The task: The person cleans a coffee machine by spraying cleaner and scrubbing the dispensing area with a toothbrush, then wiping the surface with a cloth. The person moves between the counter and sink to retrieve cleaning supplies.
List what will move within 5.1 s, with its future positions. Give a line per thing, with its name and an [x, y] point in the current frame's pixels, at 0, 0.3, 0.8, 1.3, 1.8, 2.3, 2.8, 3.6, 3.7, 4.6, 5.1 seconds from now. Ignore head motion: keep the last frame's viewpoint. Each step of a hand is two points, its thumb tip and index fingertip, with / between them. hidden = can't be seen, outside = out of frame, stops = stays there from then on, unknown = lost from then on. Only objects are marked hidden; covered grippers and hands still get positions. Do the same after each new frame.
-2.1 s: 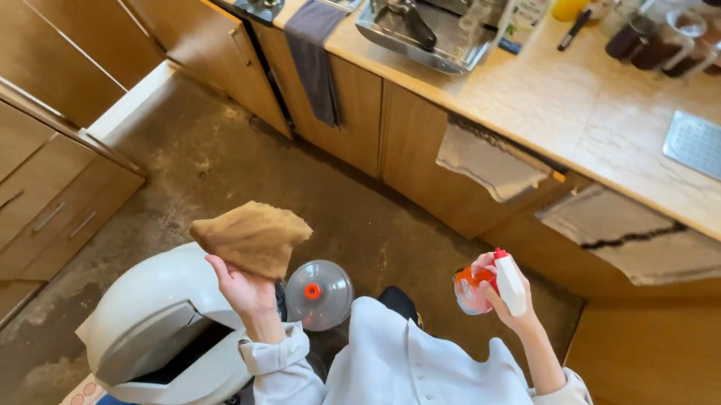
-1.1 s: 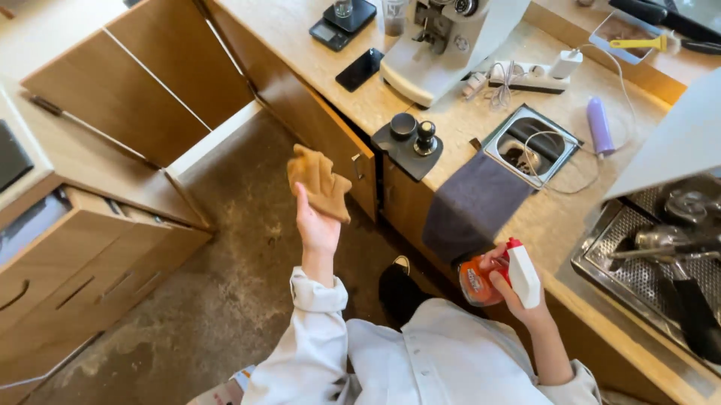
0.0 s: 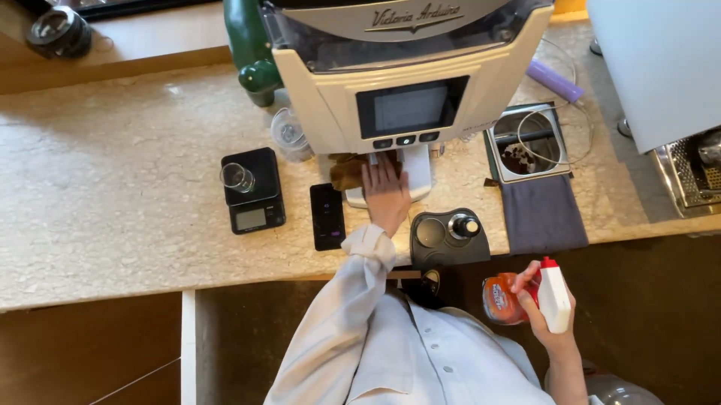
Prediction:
brown cloth: [351, 171] [404, 165] [334, 183] [386, 180] [395, 177] [387, 177] [352, 168] [376, 170] [376, 167] [433, 163] [359, 180]
orange spray bottle with white and red trigger: [524, 297] [511, 288] [520, 280] [543, 286] [538, 288] [540, 292] [527, 286] [536, 287] [537, 286] [555, 302] [539, 297]
left hand: [407, 172]/[385, 155] [432, 185]/[427, 159] [370, 189]/[352, 167] [428, 170]/[424, 157] [401, 204]/[394, 182] [424, 181]/[404, 160] [357, 175]/[354, 165] [403, 162]/[401, 150] [397, 167]/[401, 149] [437, 199]/[444, 179] [372, 185]/[356, 168]
right hand: [521, 290]/[527, 275] [507, 279]/[512, 266] [514, 272]/[521, 259] [539, 276]/[545, 265] [536, 281]/[542, 267] [537, 283]/[542, 270] [523, 277]/[526, 266] [533, 278]/[538, 267] [532, 277]/[538, 265] [551, 288]/[558, 279] [531, 286]/[538, 274]

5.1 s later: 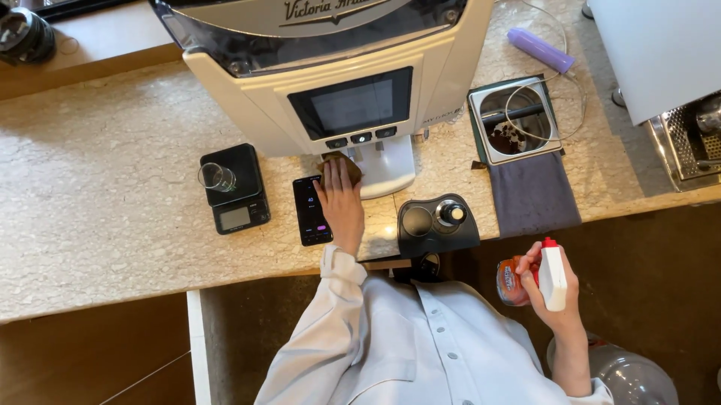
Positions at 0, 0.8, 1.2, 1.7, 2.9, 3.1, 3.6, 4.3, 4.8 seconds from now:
brown cloth: [341, 170] [408, 189] [330, 156] [356, 159] [353, 160] [350, 159] [357, 160] [359, 153] [412, 143]
orange spray bottle with white and red trigger: [530, 279] [536, 278] [527, 278] [523, 273] [514, 275] [510, 274] [510, 279] [520, 287] [519, 278]
left hand: [355, 174]/[338, 157] [402, 187]/[408, 179] [317, 144]/[315, 143] [340, 149]/[342, 144] [342, 153]/[351, 152] [341, 150]/[347, 142] [344, 146]/[348, 134] [376, 166]/[363, 149] [403, 170]/[412, 141]
right hand: [522, 269]/[529, 256] [529, 265]/[535, 258] [522, 265]/[528, 256] [517, 260]/[523, 249] [506, 264]/[512, 253] [503, 263]/[508, 251] [503, 267]/[508, 255] [514, 276]/[519, 265] [513, 269]/[519, 259]

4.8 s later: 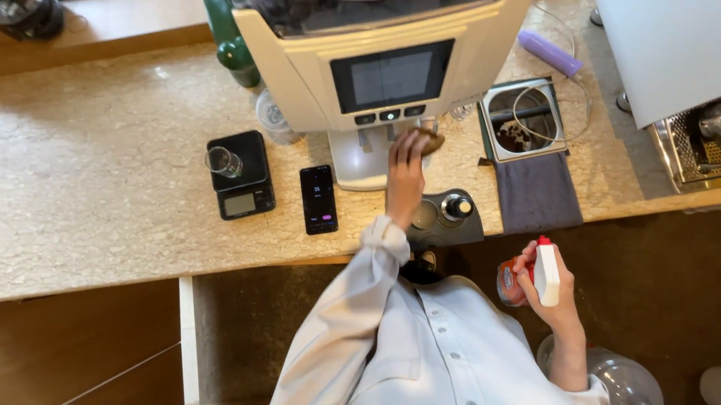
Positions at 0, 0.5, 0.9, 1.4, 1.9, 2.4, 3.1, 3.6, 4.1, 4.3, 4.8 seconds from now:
brown cloth: [424, 142] [424, 153] [413, 129] [432, 117] [447, 130] [448, 94] [431, 162] [401, 128] [392, 130] [396, 130] [340, 173]
orange spray bottle with white and red trigger: [527, 278] [566, 285] [574, 277] [586, 272] [573, 260] [589, 266] [579, 271] [567, 273] [563, 273] [550, 268] [556, 272]
left hand: [413, 168]/[424, 139] [419, 152]/[416, 152] [420, 126]/[409, 116] [422, 115]/[391, 125] [454, 128]/[437, 118] [448, 92]/[425, 100] [439, 164]/[427, 151] [414, 133]/[412, 114] [390, 149]/[407, 115] [385, 154]/[409, 113] [331, 174]/[312, 161]
right hand: [521, 269]/[528, 259] [557, 274]/[564, 262] [565, 269]/[572, 254] [576, 264]/[583, 247] [563, 254]/[568, 238] [579, 261]/[587, 247] [568, 264]/[575, 247] [559, 268]/[563, 251] [553, 267]/[555, 252] [538, 260]/[541, 247] [543, 261]/[547, 249]

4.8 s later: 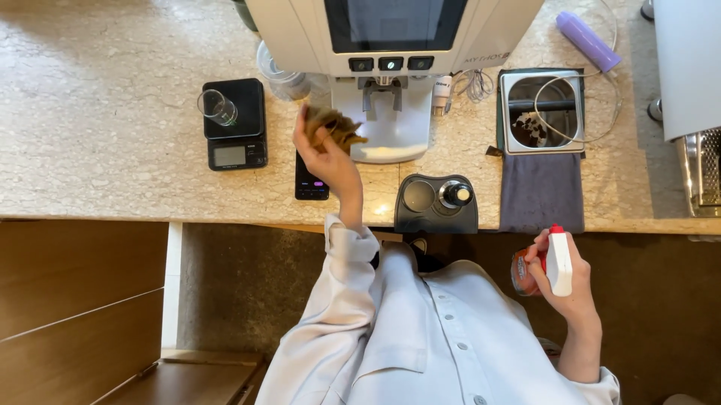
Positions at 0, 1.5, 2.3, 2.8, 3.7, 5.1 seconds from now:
brown cloth: [333, 128] [349, 89] [356, 85] [375, 171] [390, 160] [438, 149]
orange spray bottle with white and red trigger: [541, 268] [497, 277] [492, 280] [496, 283] [497, 273] [530, 297]
left hand: [323, 128]/[304, 110] [350, 94]/[325, 71] [372, 87]/[354, 73] [366, 158]/[362, 143] [395, 170]/[406, 161] [433, 159]/[448, 147]
right hand: [530, 255]/[537, 243] [491, 264]/[499, 250] [484, 267]/[492, 254] [489, 269]/[496, 256] [489, 260]/[497, 248] [525, 284]/[532, 271]

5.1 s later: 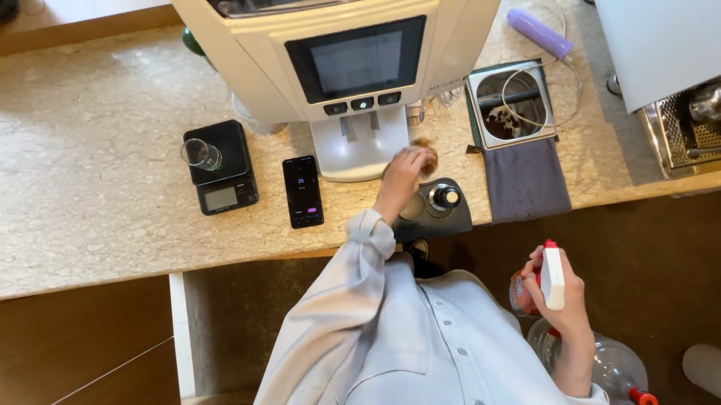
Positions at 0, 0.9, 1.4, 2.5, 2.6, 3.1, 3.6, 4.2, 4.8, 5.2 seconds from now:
brown cloth: [422, 158] [399, 149] [392, 125] [319, 133] [318, 128] [402, 145] [359, 134] [354, 237] [326, 283] [340, 295]
orange spray bottle with white and red trigger: [536, 285] [554, 279] [563, 269] [533, 295] [528, 306] [515, 327] [508, 346] [500, 347] [464, 341] [497, 354]
left hand: [419, 168]/[431, 154] [403, 169]/[412, 161] [390, 148]/[392, 132] [349, 146]/[327, 132] [358, 143]/[336, 127] [394, 180]/[411, 157] [360, 174]/[373, 139] [335, 223]/[343, 217] [313, 266]/[323, 256] [326, 275]/[334, 277]
right hand: [528, 273]/[533, 259] [545, 273]/[553, 253] [552, 261]/[559, 243] [526, 285]/[532, 270] [521, 293]/[527, 279] [510, 316]/[518, 302] [503, 334]/[512, 321] [496, 335]/[503, 321] [458, 332]/[463, 317] [490, 345]/[495, 330]

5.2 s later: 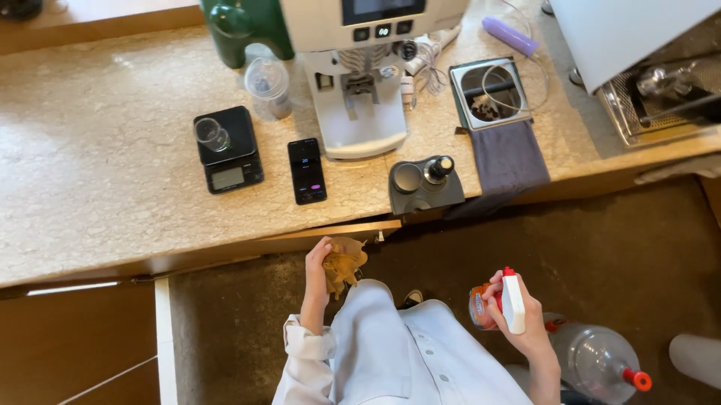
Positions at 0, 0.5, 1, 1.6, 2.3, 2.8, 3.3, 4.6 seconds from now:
brown cloth: [344, 263] [400, 260] [370, 236] [342, 166] [342, 110] [350, 107] [359, 106] [330, 252]
orange spray bottle with white and red trigger: [496, 305] [565, 334] [544, 293] [510, 256] [510, 251] [514, 253] [519, 261] [536, 291]
left hand: [330, 243]/[337, 246] [400, 247]/[394, 242] [364, 213]/[359, 206] [346, 153]/[335, 153] [339, 122]/[343, 99] [354, 113]/[353, 102] [366, 100]/[364, 98] [314, 230]/[330, 225]
right hand: [489, 297]/[492, 283] [556, 327]/[558, 316] [529, 289]/[529, 279] [498, 249]/[500, 235] [501, 244]/[503, 229] [507, 246]/[510, 232] [511, 254]/[515, 239] [526, 284]/[529, 270]

